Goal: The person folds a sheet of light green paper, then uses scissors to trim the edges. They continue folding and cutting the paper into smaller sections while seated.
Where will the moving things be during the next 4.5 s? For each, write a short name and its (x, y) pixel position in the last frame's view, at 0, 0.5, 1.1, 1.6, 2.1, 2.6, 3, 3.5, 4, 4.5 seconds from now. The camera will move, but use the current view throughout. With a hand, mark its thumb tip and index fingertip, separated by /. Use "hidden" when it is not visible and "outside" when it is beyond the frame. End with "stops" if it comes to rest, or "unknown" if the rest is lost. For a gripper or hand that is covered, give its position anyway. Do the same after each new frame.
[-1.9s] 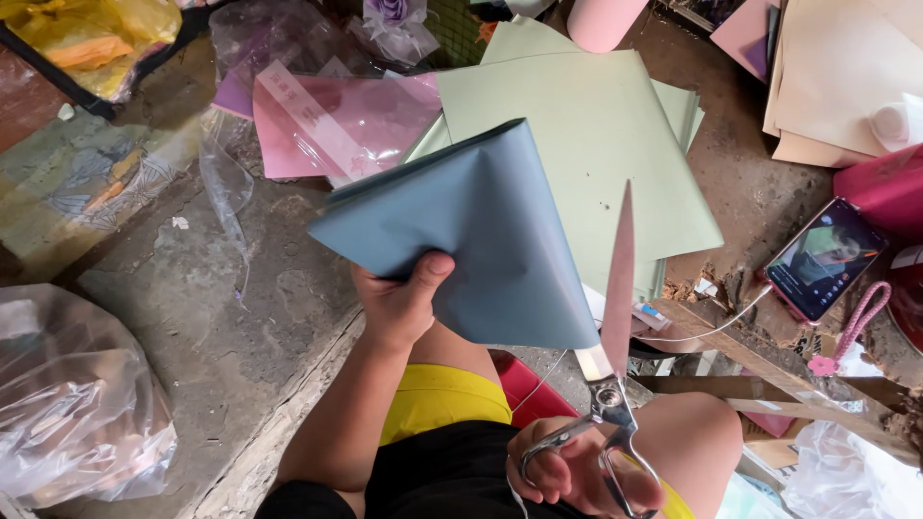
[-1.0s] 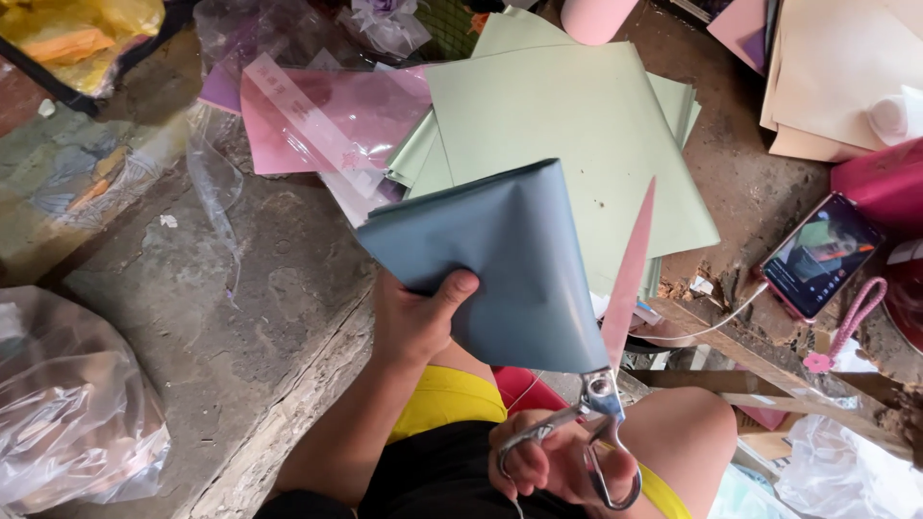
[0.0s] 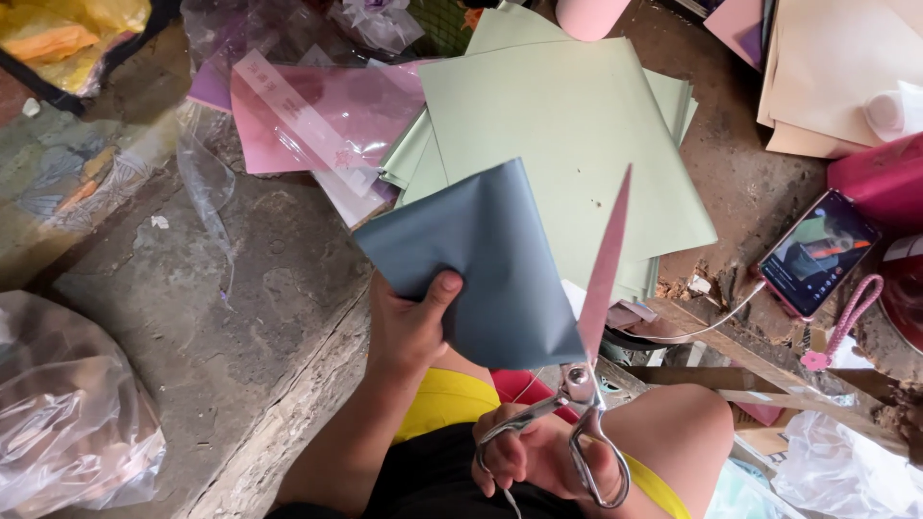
silver scissors: (580, 378) (582, 374) (565, 356) (554, 380) (561, 392) (581, 393) (584, 394) (570, 412) (583, 410) (592, 391)
small folded blue-green paper bundle: (485, 265) (476, 268) (473, 276) (424, 244) (452, 270) (454, 274) (466, 278) (442, 271) (463, 294) (476, 283)
left hand: (454, 274)/(433, 239) (447, 275)/(432, 241) (451, 282)/(429, 249) (402, 259)/(385, 240) (429, 281)/(404, 266) (431, 292)/(404, 266) (435, 295)/(404, 276) (406, 282)/(391, 256) (433, 299)/(416, 262) (449, 299)/(423, 268)
right hand: (599, 451)/(522, 461) (617, 446)/(525, 459) (606, 428)/(522, 451) (609, 436)/(525, 477) (604, 454)/(514, 481) (624, 469)/(521, 486) (631, 469)/(527, 486) (629, 476)/(524, 499) (639, 492)/(528, 494) (637, 475)/(530, 479)

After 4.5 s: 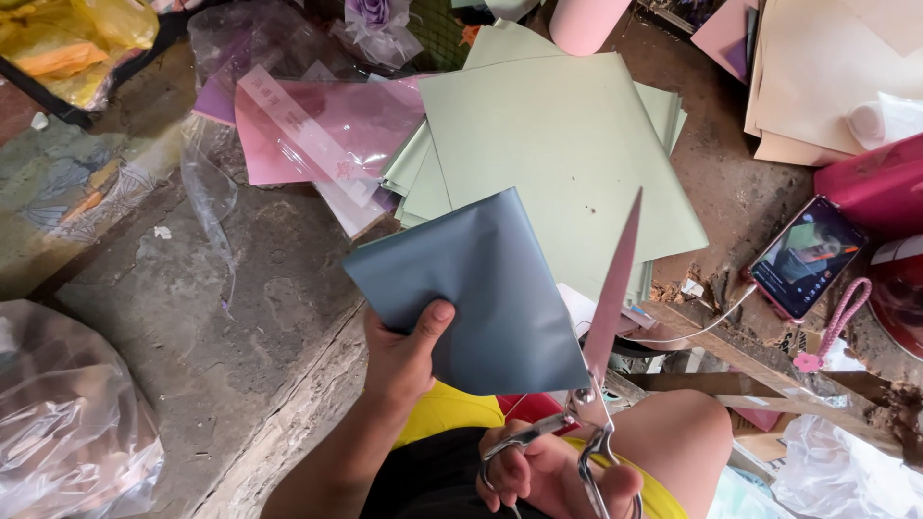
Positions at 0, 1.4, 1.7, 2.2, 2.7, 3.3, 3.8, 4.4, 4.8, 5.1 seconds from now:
silver scissors: (587, 395) (600, 331) (602, 344) (615, 328) (618, 326) (643, 318) (682, 316) (616, 191) stops
small folded blue-green paper bundle: (473, 291) (520, 327) (508, 317) (530, 347) (534, 346) (545, 369) (504, 333) (492, 314) (511, 336) (559, 371)
left hand: (447, 307)/(422, 278) (489, 327)/(475, 303) (485, 317)/(451, 279) (500, 345)/(489, 331) (506, 345)/(494, 333) (519, 363)/(510, 347) (480, 339)/(457, 305) (480, 316)/(444, 338) (499, 334)/(458, 306) (541, 373)/(533, 362)
right hand: (632, 477)/(528, 483) (577, 444)/(538, 440) (598, 435)/(544, 459) (562, 466)/(543, 482) (595, 461)/(550, 486) (568, 479)/(555, 495) (632, 383)/(628, 365) (654, 240)/(680, 223) (647, 342)/(630, 321) (605, 392)/(608, 363)

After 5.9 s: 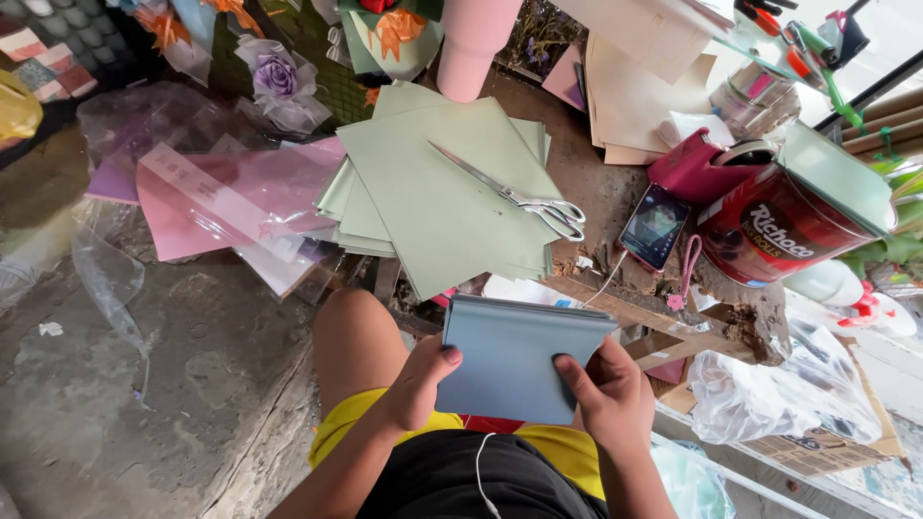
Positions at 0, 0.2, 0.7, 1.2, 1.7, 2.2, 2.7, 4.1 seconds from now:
small folded blue-green paper bundle: (519, 358) (519, 357) (514, 356) (514, 356) (513, 355) (514, 342) (521, 333) (502, 339)
left hand: (458, 351)/(450, 368) (457, 348)/(485, 354) (455, 349)/(482, 353) (453, 350)/(484, 350) (454, 346)/(470, 359) (469, 338)/(449, 362) (445, 333)/(451, 345) (459, 344)/(452, 353)
right hand: (560, 357)/(584, 378) (559, 356)/(581, 376) (555, 355)/(575, 374) (556, 357)/(568, 368) (556, 356)/(560, 354) (562, 340)/(551, 322) (584, 331)/(585, 348) (553, 368)/(544, 321)

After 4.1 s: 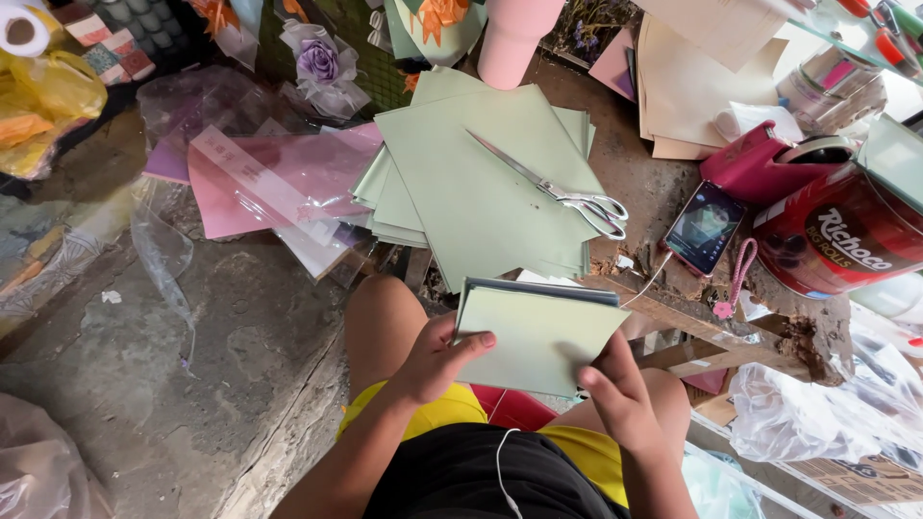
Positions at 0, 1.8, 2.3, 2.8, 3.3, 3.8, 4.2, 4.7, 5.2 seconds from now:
silver scissors: (551, 187) (551, 187) (551, 187) (553, 183) (617, 170) (625, 181) stops
small folded blue-green paper bundle: (535, 336) (901, 141) stops
stack of light green sheets: (483, 179) (483, 179) (483, 179) (483, 179) (474, 202) (453, 258) (516, 303) (631, 54) (610, 52)
left hand: (490, 337)/(482, 346) (642, 400)/(643, 431) unknown

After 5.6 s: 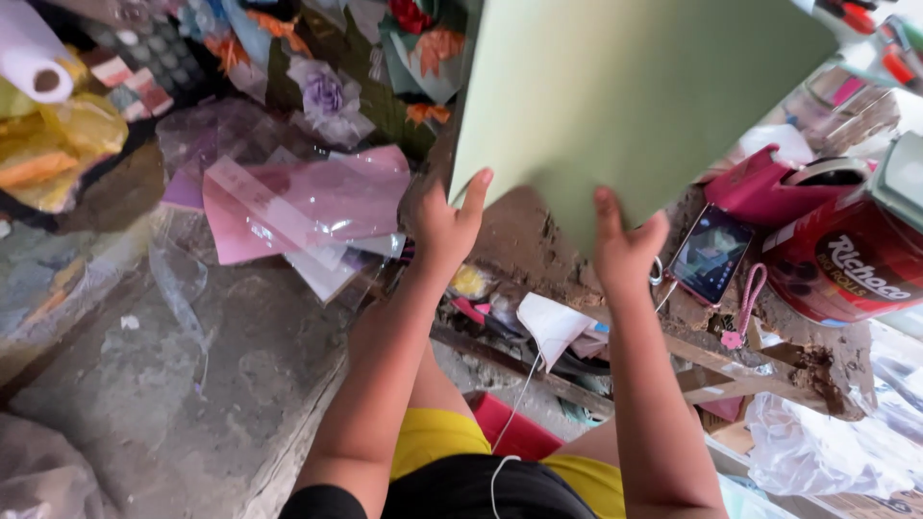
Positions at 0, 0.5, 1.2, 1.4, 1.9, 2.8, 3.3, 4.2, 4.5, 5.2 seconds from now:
stack of light green sheets: (606, 98) (536, 162) (482, 218) (485, 218) (483, 223) (503, 225) (499, 223) (504, 229) stops
left hand: (494, 173)/(469, 178) (473, 227)/(446, 226) (533, 247)/(528, 239) (514, 255)/(517, 244) (525, 259)/(502, 229) (518, 257)/(520, 247) (552, 268)/(534, 253) (549, 266)/(533, 253) (535, 246)/(541, 253) (530, 259)/(524, 238)
right hand: (594, 189)/(606, 188) (600, 259)/(618, 263) (519, 323)/(547, 280) (511, 328)/(536, 285) (535, 317)/(565, 279) (603, 305)/(607, 308) (547, 298)/(572, 285) (573, 308)/(583, 319) (569, 285)/(575, 282) (574, 295)/(610, 285)

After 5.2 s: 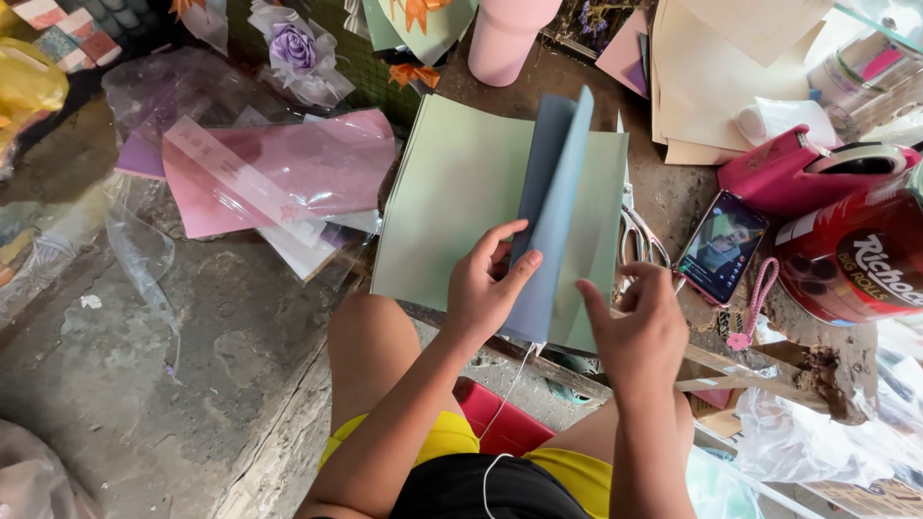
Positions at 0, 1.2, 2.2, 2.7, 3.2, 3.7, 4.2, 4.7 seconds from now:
left hand: (528, 254)/(522, 228) (549, 274)/(543, 251) (563, 279)/(556, 260) (562, 258)/(558, 264) (558, 268)/(552, 258) (563, 264)/(545, 262) (553, 271)/(544, 242) (563, 267)/(550, 256)
right hand: (575, 291)/(615, 283) (596, 307)/(595, 303) (591, 298)/(617, 295) (572, 321)/(575, 318) (572, 310)/(611, 332) (552, 326)/(575, 305) (579, 315)/(595, 338) (569, 304)/(579, 321)

